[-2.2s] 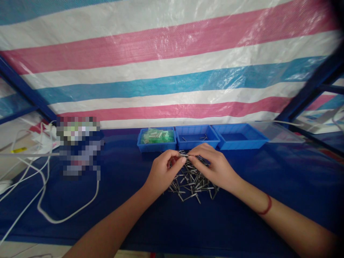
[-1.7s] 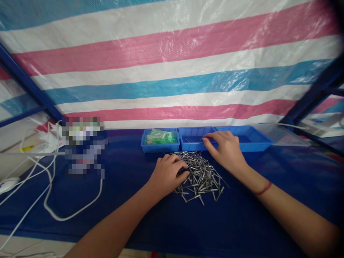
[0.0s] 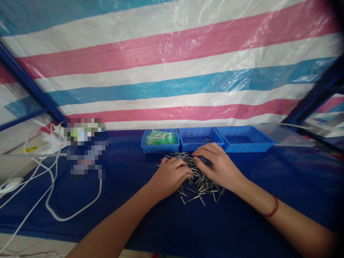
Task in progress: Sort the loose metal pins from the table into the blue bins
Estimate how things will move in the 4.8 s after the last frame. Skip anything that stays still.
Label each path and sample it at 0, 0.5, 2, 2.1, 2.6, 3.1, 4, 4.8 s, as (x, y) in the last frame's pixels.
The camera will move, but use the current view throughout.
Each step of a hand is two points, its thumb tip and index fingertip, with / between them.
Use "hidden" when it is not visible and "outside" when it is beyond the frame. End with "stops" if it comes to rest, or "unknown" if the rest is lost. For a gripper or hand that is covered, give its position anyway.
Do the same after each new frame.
silver metal pin: hidden hidden hidden hidden (188, 163) (190, 162) (197, 149) hidden
left hand: (192, 176)/(192, 176) (177, 162)/(182, 162) (182, 170)/(186, 172) (182, 169)/(186, 170) (186, 166)/(187, 160) (188, 164)/(190, 162) (182, 159)/(186, 153) (174, 168)/(178, 170)
right hand: (197, 159)/(192, 158) (199, 175)/(195, 178) (193, 178)/(192, 183) (194, 177)/(192, 183) (192, 167)/(194, 168) (192, 166)/(193, 165) (202, 152)/(203, 152) (199, 158)/(195, 158)

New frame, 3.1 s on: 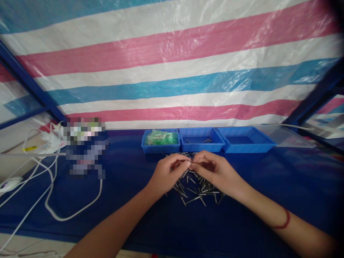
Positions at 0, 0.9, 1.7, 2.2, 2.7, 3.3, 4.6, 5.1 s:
silver metal pin: (191, 162) (198, 149) hidden hidden hidden hidden hidden hidden
left hand: (189, 165)/(191, 163) (183, 159)/(187, 153) (175, 168)/(179, 171) (184, 187)/(185, 186) (188, 184)/(186, 184) (186, 190)/(184, 188) (190, 168)/(190, 169) (188, 165)/(188, 163)
right hand: (193, 166)/(194, 166) (203, 153)/(204, 153) (200, 159)/(196, 158) (197, 166)/(194, 167) (194, 170)/(193, 172) (192, 171)/(192, 175) (194, 166)/(192, 166) (198, 163)/(192, 163)

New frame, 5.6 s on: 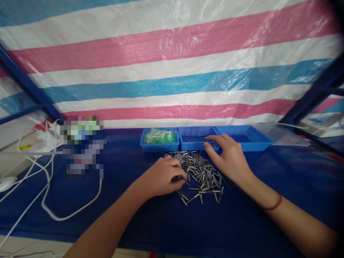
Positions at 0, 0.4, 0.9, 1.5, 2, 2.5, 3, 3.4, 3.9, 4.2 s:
silver metal pin: hidden hidden (189, 162) (198, 142) hidden hidden hidden hidden hidden hidden
left hand: (185, 182)/(185, 182) (186, 168)/(185, 170) (189, 166)/(191, 169) (186, 164)/(188, 162) (189, 187)/(188, 185) (190, 178)/(193, 179) (193, 181)/(190, 182) (186, 164)/(188, 164) stops
right hand: (206, 145)/(205, 140) (194, 163)/(193, 162) (195, 163)/(194, 165) (203, 147)/(201, 147) (204, 147)/(203, 144) (201, 152)/(199, 152) (199, 156)/(197, 160) (193, 169)/(190, 172) (194, 161)/(192, 164) (195, 163)/(195, 167)

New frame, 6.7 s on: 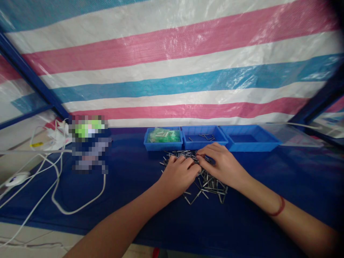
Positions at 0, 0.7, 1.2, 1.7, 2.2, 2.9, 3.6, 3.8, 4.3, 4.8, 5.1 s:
silver metal pin: hidden (193, 156) (193, 158) (194, 158) (205, 135) hidden hidden hidden hidden hidden hidden
left hand: (198, 174)/(196, 173) (190, 159)/(191, 160) (193, 163)/(194, 161) (191, 162)/(189, 163) (193, 166)/(197, 164) (203, 180)/(200, 182) (200, 176)/(204, 176) (188, 158)/(193, 157) (188, 157)/(192, 154) (192, 160)/(195, 159) (194, 162)/(195, 163)
right hand: (200, 158)/(198, 159) (197, 160)/(194, 162) (198, 160)/(194, 160) (199, 163)/(193, 161) (210, 137)/(209, 135) (203, 152)/(199, 151) (201, 155)/(197, 154) (199, 159)/(196, 160) (193, 167)/(194, 167) (199, 161)/(196, 162) (199, 160)/(197, 161)

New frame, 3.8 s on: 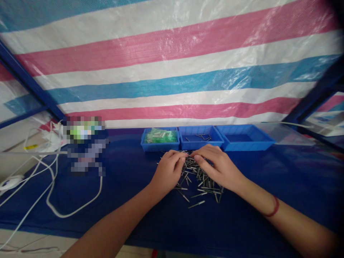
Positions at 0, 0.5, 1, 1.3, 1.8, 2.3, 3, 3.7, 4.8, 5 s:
silver metal pin: (186, 153) (186, 159) (190, 158) (190, 159) (191, 158) (202, 136) hidden hidden hidden hidden
silver metal pin: hidden hidden hidden hidden hidden hidden hidden hidden (189, 159) (201, 138)
left hand: (184, 159)/(190, 158) (184, 158)/(189, 155) (188, 160)/(191, 160) (191, 163)/(191, 163) (188, 162)/(187, 162) (201, 192)/(196, 186) (199, 189)/(197, 187) (195, 175)/(194, 168) (187, 162)/(187, 165) (186, 161)/(187, 164)
right hand: (195, 159)/(192, 161) (189, 168)/(190, 167) (195, 161)/(192, 163) (194, 160)/(193, 161) (196, 162)/(193, 163) (208, 137)/(208, 135) (204, 173)/(200, 175) (200, 167)/(199, 172) (195, 163)/(190, 163) (207, 146)/(203, 147)

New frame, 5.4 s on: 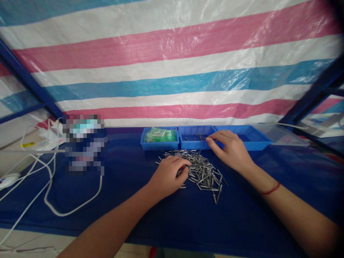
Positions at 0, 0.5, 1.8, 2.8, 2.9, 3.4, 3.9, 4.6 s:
silver metal pin: hidden hidden hidden (190, 160) (190, 160) (189, 158) (191, 161) (201, 137)
left hand: (188, 170)/(192, 167) (189, 173)/(193, 169) (190, 176)/(189, 174) (190, 164)/(189, 163) (190, 164)/(189, 161) (187, 161)/(187, 157) (187, 160)/(189, 165) (188, 163)/(189, 157)
right hand: (209, 141)/(208, 142) (198, 172)/(198, 176) (203, 180)/(201, 175) (192, 163)/(190, 163) (193, 162)/(189, 162) (191, 162)/(188, 162) (196, 165)/(196, 167) (205, 141)/(205, 140)

